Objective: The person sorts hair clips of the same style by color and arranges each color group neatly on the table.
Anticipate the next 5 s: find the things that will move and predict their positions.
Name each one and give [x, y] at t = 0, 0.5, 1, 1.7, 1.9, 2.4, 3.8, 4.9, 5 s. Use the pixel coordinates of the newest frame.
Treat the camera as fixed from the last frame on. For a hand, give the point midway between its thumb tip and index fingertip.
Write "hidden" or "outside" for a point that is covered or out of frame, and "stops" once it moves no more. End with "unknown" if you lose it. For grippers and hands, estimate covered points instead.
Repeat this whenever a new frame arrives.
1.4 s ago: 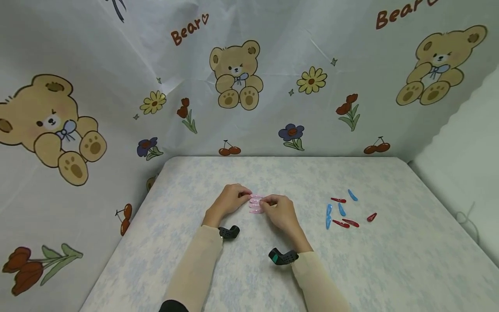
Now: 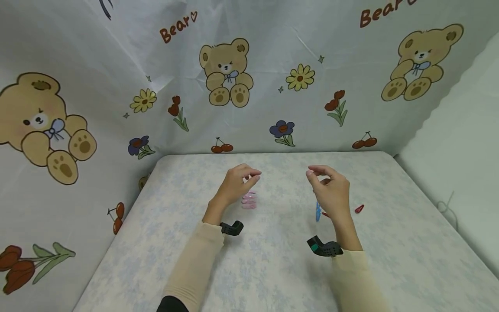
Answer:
left hand: [263, 177] [286, 184] [301, 189] [321, 200] [323, 202] [326, 210] [332, 215] stops
right hand: [312, 169] [338, 175] [350, 179] [358, 190] [357, 192] [356, 200] [348, 217] stops

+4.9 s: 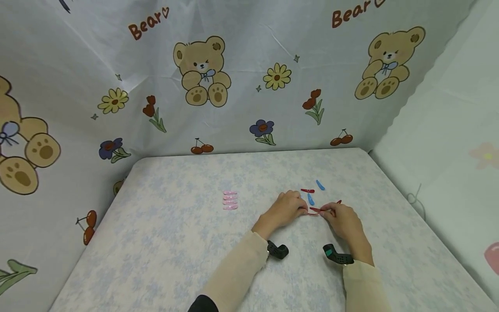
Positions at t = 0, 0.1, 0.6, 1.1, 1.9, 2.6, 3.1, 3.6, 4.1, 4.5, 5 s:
red snap hair clip: [313, 214] [313, 215] [312, 210] [304, 203] [280, 189] [258, 179] [249, 181] [246, 186] [246, 189] stops
red snap hair clip: [317, 210] [316, 209] [316, 207] [314, 205] [298, 196] [277, 192] [262, 191] [250, 193] [247, 194] stops
left hand: [311, 213] [312, 213] [311, 209] [303, 201] [280, 188] [256, 179] [247, 182] [246, 186] [245, 189] stops
right hand: [325, 213] [325, 213] [326, 211] [321, 207] [307, 199] [285, 195] [269, 194] [257, 195] [253, 196] stops

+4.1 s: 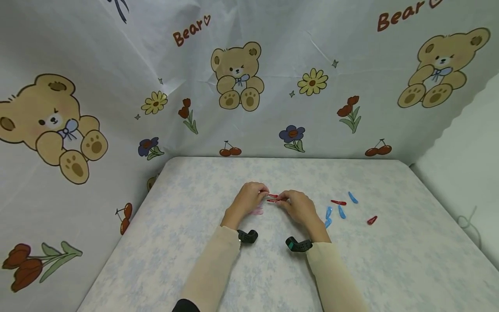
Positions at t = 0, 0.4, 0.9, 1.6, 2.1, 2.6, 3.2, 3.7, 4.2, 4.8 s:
right hand: [280, 203] [280, 203] [280, 204] [280, 204] [281, 205] [288, 194] [313, 193] [339, 195] [367, 199] [379, 211]

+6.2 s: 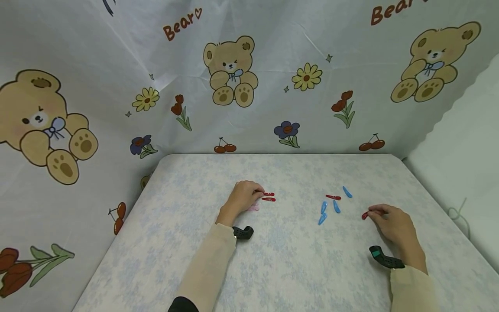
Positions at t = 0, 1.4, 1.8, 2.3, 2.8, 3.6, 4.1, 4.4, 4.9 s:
red snap hair clip: [366, 215] [360, 206] [352, 203] [327, 192] [312, 198] stops
right hand: [373, 213] [372, 208] [364, 203] [338, 192] [317, 192] [320, 191] [321, 195] [320, 197] [321, 201]

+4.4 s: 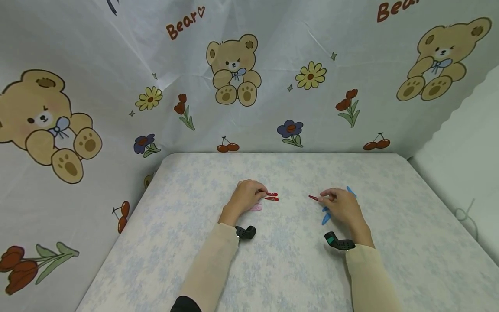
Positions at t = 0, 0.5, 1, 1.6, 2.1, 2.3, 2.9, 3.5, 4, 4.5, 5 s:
red snap hair clip: [315, 198] [315, 198] [315, 199] [314, 195] [311, 190] [307, 190] [290, 193] [282, 197] [273, 202] [271, 204] [271, 205]
right hand: [324, 197] [325, 201] [324, 201] [323, 198] [321, 192] [316, 192] [298, 196] [290, 199] [281, 204] stops

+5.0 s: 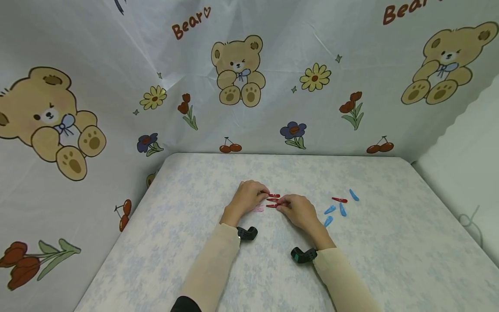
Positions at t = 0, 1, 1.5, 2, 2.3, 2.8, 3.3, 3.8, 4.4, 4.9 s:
right hand: [281, 207] [281, 208] [287, 199] [309, 187] [322, 183] [341, 181] [351, 190] [352, 197] [350, 199] [349, 201]

